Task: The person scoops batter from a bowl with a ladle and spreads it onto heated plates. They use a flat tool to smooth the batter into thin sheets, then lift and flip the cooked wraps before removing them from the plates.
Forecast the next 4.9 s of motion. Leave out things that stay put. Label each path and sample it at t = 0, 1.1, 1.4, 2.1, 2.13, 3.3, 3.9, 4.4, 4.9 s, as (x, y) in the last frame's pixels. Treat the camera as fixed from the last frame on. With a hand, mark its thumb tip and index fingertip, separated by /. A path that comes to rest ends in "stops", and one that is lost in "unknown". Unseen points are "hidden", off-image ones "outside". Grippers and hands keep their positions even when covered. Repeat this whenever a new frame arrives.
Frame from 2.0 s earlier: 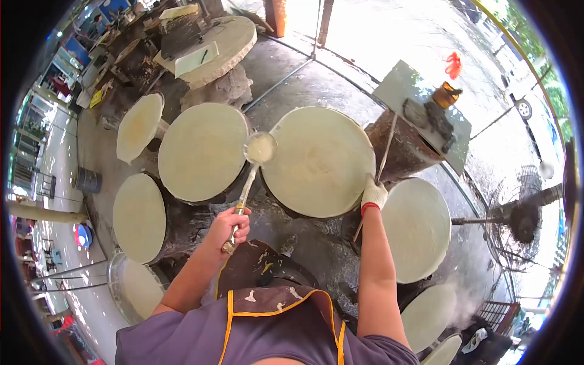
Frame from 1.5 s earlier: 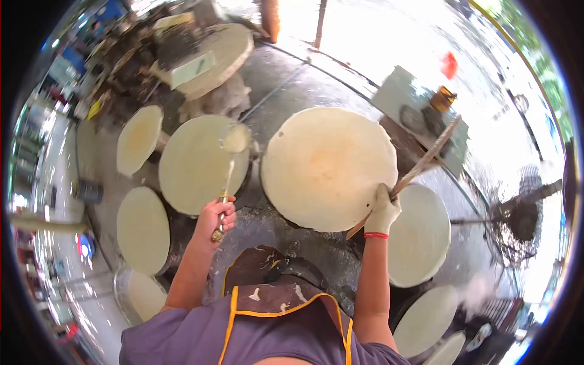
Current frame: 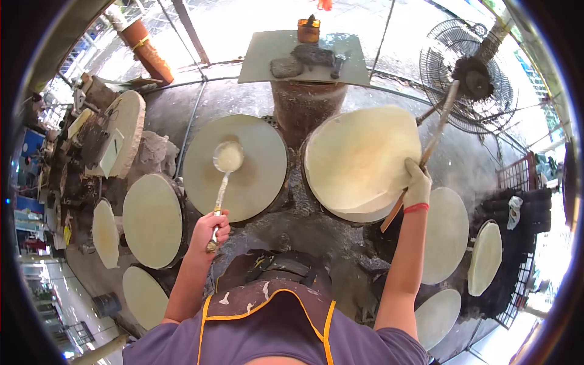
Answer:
long-handled metal ladle: (223, 188) (401, 245) (397, 251) outside outside hidden outside (309, 281) (384, 179)
long flat wooden spatula: (425, 157) (481, 265) (484, 253) (248, 308) (231, 318) outside (198, 352) (346, 275) (395, 227)
thin round cooked wrap: (363, 161) (485, 259) stops
left hand: (222, 216)/(225, 212) (393, 270)/(393, 265) (392, 276)/(391, 271) outside outside outside outside (309, 302)/(301, 307) (368, 208)/(365, 202)
right hand: (408, 161)/(409, 157) (482, 272)/(483, 271) (480, 267)/(481, 267) (265, 317)/(254, 308) (251, 326)/(241, 319) outside (199, 354)/(195, 346) (367, 289)/(362, 276) (395, 227)/(397, 221)

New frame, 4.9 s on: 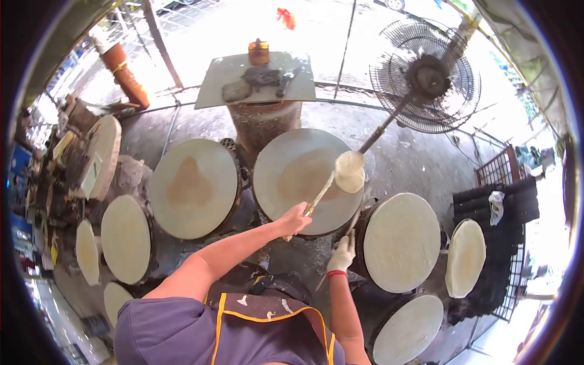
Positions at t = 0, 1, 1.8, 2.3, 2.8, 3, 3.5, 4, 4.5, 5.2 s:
long-handled metal ladle: (325, 190) (276, 142) (238, 163) (229, 165) (249, 199) (256, 223) (271, 238) (247, 237) (152, 223) (163, 248)
long flat wooden spatula: (347, 237) (326, 210) (333, 188) (308, 181) (326, 194) (324, 176) (315, 200) (330, 239) (252, 240) (276, 249)
left hand: (310, 220)/(306, 214) (249, 165)/(255, 153) (209, 194)/(212, 180) (235, 202)/(234, 197) (249, 236)/(242, 228) (248, 270)/(243, 261) (261, 280)/(258, 269) (234, 273)/(230, 259) (156, 263)/(159, 257) (171, 286)/(173, 276)
right hand: (346, 237)/(350, 231) (326, 206)/(330, 203) (330, 193)/(330, 190) (318, 188)/(315, 187) (343, 195)/(338, 198) (326, 178)/(324, 182) (337, 206)/(332, 206) (329, 249)/(328, 243) (247, 238)/(252, 238) (271, 254)/(272, 251)

